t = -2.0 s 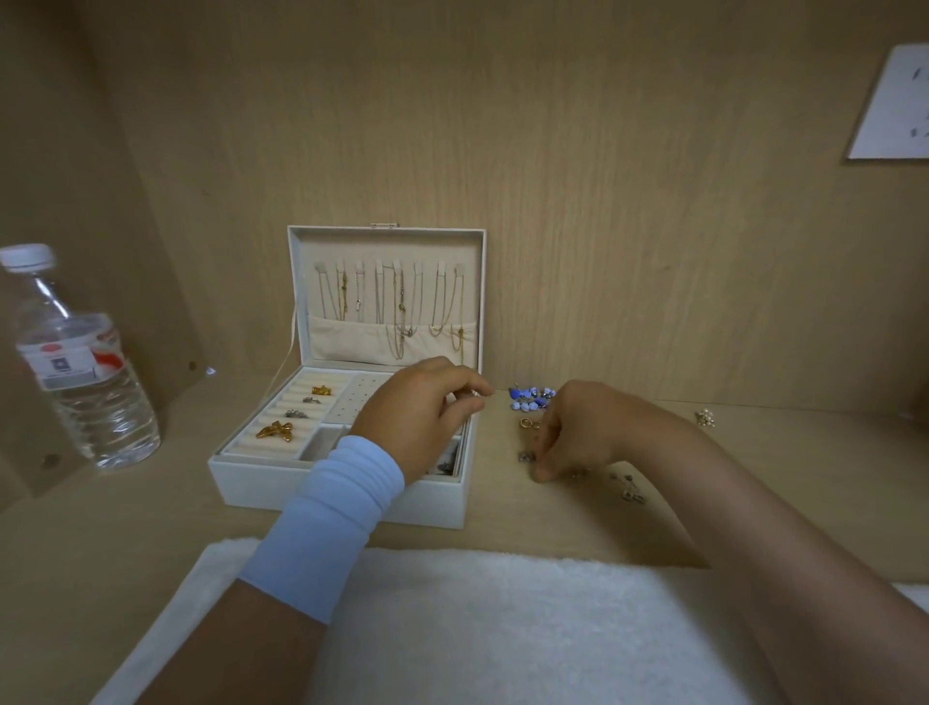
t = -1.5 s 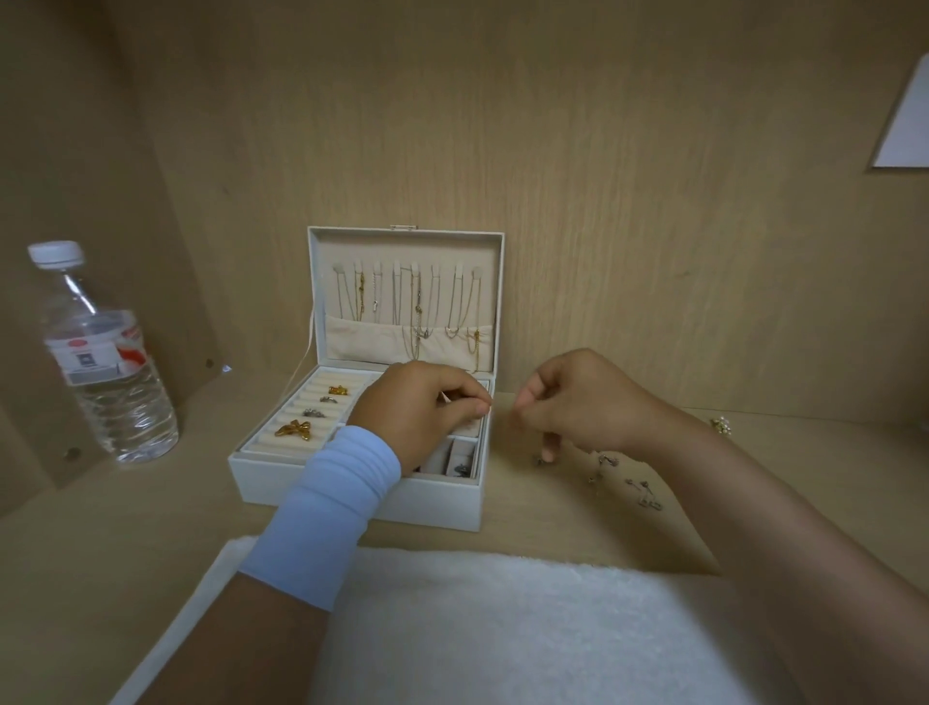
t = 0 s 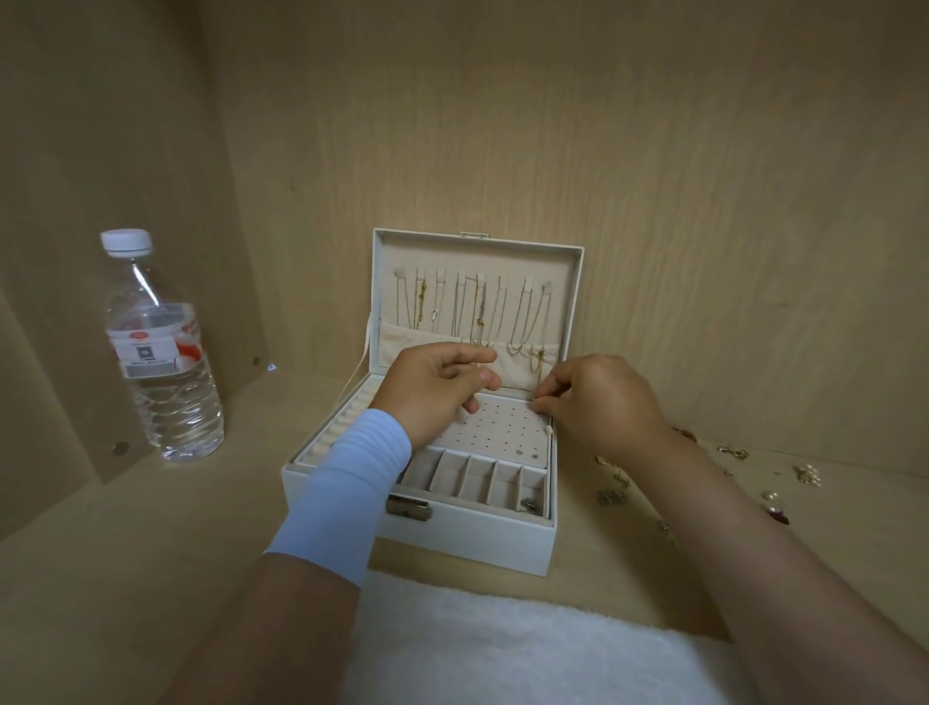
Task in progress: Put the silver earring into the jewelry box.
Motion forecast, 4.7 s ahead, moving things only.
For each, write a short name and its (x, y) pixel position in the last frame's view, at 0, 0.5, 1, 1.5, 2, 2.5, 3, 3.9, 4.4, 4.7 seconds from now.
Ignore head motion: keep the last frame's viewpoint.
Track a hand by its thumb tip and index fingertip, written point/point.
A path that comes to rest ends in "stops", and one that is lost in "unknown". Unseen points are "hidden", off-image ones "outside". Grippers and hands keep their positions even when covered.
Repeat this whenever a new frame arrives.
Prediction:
gold stud earring: hidden hidden (513, 362) (527, 398) (518, 406) (529, 416) (524, 416) (515, 415) hidden hidden
left hand: (485, 372)/(498, 357) (498, 374)/(503, 369) (513, 359)/(510, 365) (505, 388)/(510, 398) (504, 404)/(512, 409) (518, 414)/(532, 403) (571, 404)/(579, 389) (593, 443)/(584, 453) (607, 463)/(603, 457) (592, 462)/(598, 467)
right hand: (532, 402)/(536, 403) (547, 404)/(545, 406) (523, 394)/(515, 367) (522, 407)/(530, 407) (523, 408)/(529, 409) (544, 395)/(531, 413) (630, 439)/(613, 437) (637, 439)/(668, 454) (620, 430)/(614, 434) (625, 433)/(645, 450)

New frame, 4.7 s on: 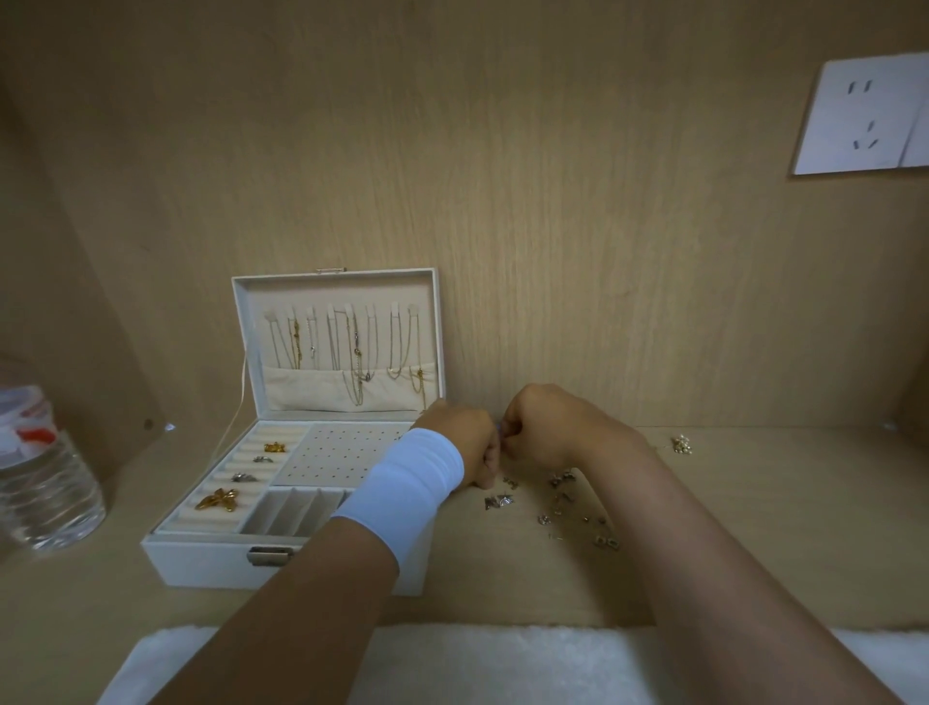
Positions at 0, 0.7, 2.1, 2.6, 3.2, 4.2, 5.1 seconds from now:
gold hoop earring: hidden (363, 473) hidden hidden hidden (377, 525) (377, 525)
gold hoop earring: hidden (378, 481) hidden hidden hidden (380, 521) (380, 521)
silver cluster earring: (505, 500) (505, 500) (505, 500) (502, 498) (485, 437) (371, 420) (378, 470)
silver cluster earring: (491, 501) (491, 501) (491, 501) (491, 500) (461, 447) hidden hidden
left hand: (481, 470)/(485, 474) (355, 477)/(356, 471) (460, 460)/(476, 461) (498, 496)/(490, 495) (453, 441)/(461, 439) (358, 426)/(363, 425) (334, 414)/(337, 420)
right hand: (504, 437)/(519, 452) (373, 476)/(367, 474) (506, 474)/(488, 483) (505, 496)/(502, 496) (487, 446)/(475, 438) (369, 424)/(367, 420) (373, 461)/(375, 466)

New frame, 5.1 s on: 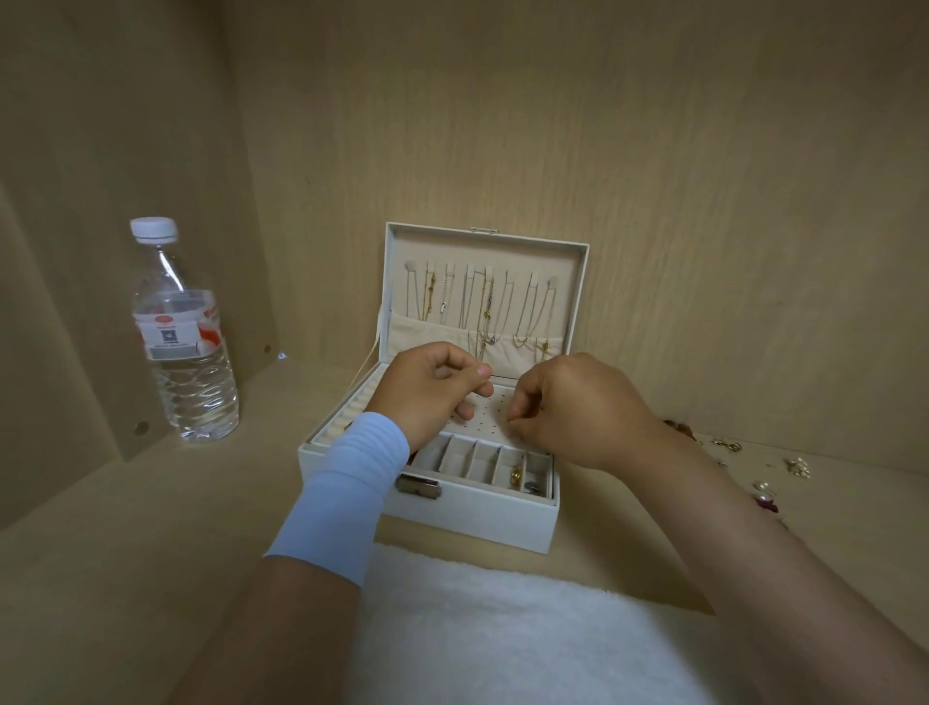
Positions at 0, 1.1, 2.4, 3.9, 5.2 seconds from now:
silver cluster earring: hidden (497, 371) (500, 429) stops
tiny gold earring: hidden hidden hidden (622, 466) (629, 415)
left hand: (483, 366)/(482, 373) (494, 373)/(500, 380) (497, 429)/(506, 426) (602, 451)/(603, 454) (619, 399)/(626, 407)
right hand: (512, 418)/(513, 424) (503, 368)/(498, 355) (501, 430)/(507, 432) (629, 470)/(631, 462) (629, 418)/(628, 428)

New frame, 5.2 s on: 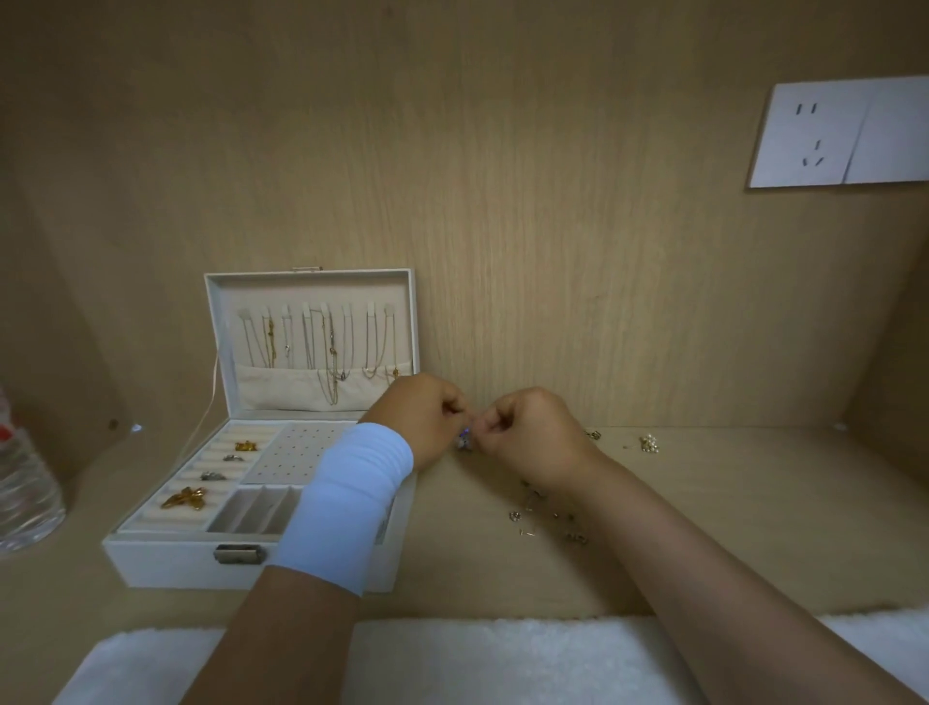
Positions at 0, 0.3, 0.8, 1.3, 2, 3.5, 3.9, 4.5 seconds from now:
tiny gold earring: (476, 429) (461, 407) (347, 400) (353, 407) (360, 454) (350, 412) (361, 452) (361, 453)
left hand: (461, 416)/(472, 422) (456, 403)/(455, 409) (341, 404)/(349, 413) (341, 410)/(354, 415) (324, 409)/(331, 411) (347, 418)/(354, 422) (327, 412)/(335, 410) (333, 417)/(337, 415)
right hand: (475, 432)/(476, 442) (467, 412)/(458, 412) (351, 404)/(338, 395) (359, 404)/(350, 403) (363, 458)/(361, 456) (355, 413)/(354, 404) (364, 454)/(358, 453) (361, 453)/(359, 460)

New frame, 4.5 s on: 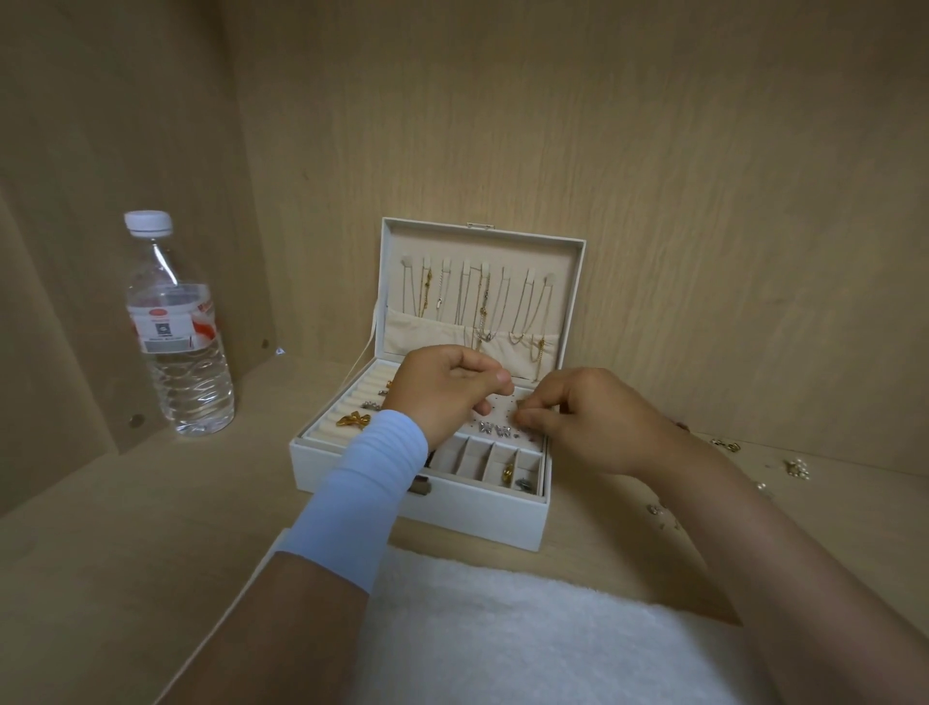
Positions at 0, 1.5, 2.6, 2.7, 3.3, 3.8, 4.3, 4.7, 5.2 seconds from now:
tiny gold earring: (515, 413) (520, 411) (524, 367) (526, 374) (515, 416) (521, 415) hidden hidden hidden
tiny gold earring: hidden hidden hidden hidden hidden hidden (525, 363) (527, 411) (525, 422)
left hand: (503, 373)/(505, 372) (517, 400)/(518, 404) (520, 374)/(530, 381) (526, 379)/(534, 388) (500, 355)/(504, 361) (505, 361)/(512, 367) (526, 356)/(531, 361) (520, 407)/(524, 408) (522, 423)/(529, 424)
right hand: (517, 413)/(512, 419) (528, 414)/(524, 414) (534, 373)/(528, 362) (536, 381)/(531, 370) (514, 423)/(515, 419) (522, 400)/(523, 417) (535, 367)/(532, 356) (534, 415)/(524, 411) (526, 424)/(522, 419)

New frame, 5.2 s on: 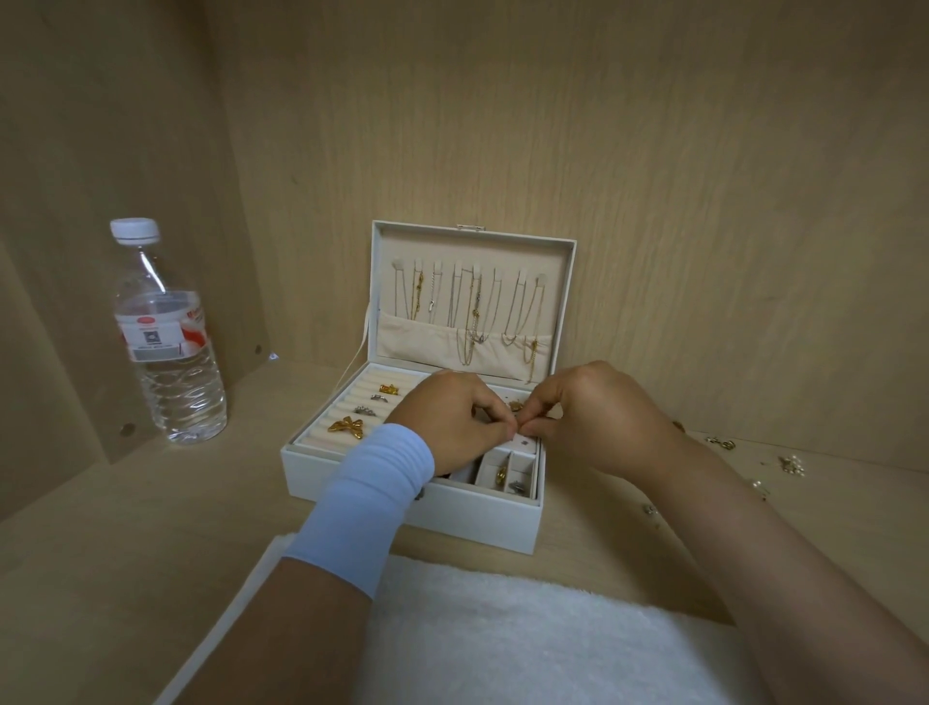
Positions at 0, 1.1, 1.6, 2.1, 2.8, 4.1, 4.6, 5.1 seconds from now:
small silver earring: hidden (653, 507) (659, 508) (626, 429) (466, 372) (437, 409) hidden hidden
small silver earring: hidden (652, 508) (653, 509) (606, 414) (444, 377) (437, 372) (446, 365) (453, 415)
left hand: (515, 425)/(522, 426) (645, 472)/(658, 474) (649, 504)/(649, 506) (597, 415)/(605, 415) (443, 384)/(446, 372) (434, 372)/(442, 366) (451, 352)/(454, 365) (451, 416)/(458, 413)
right hand: (519, 426)/(515, 421) (674, 481)/(655, 480) (662, 504)/(655, 500) (639, 439)/(621, 442) (472, 376)/(460, 364) (447, 421)/(432, 412) (444, 378)/(445, 357) (454, 419)/(454, 419)

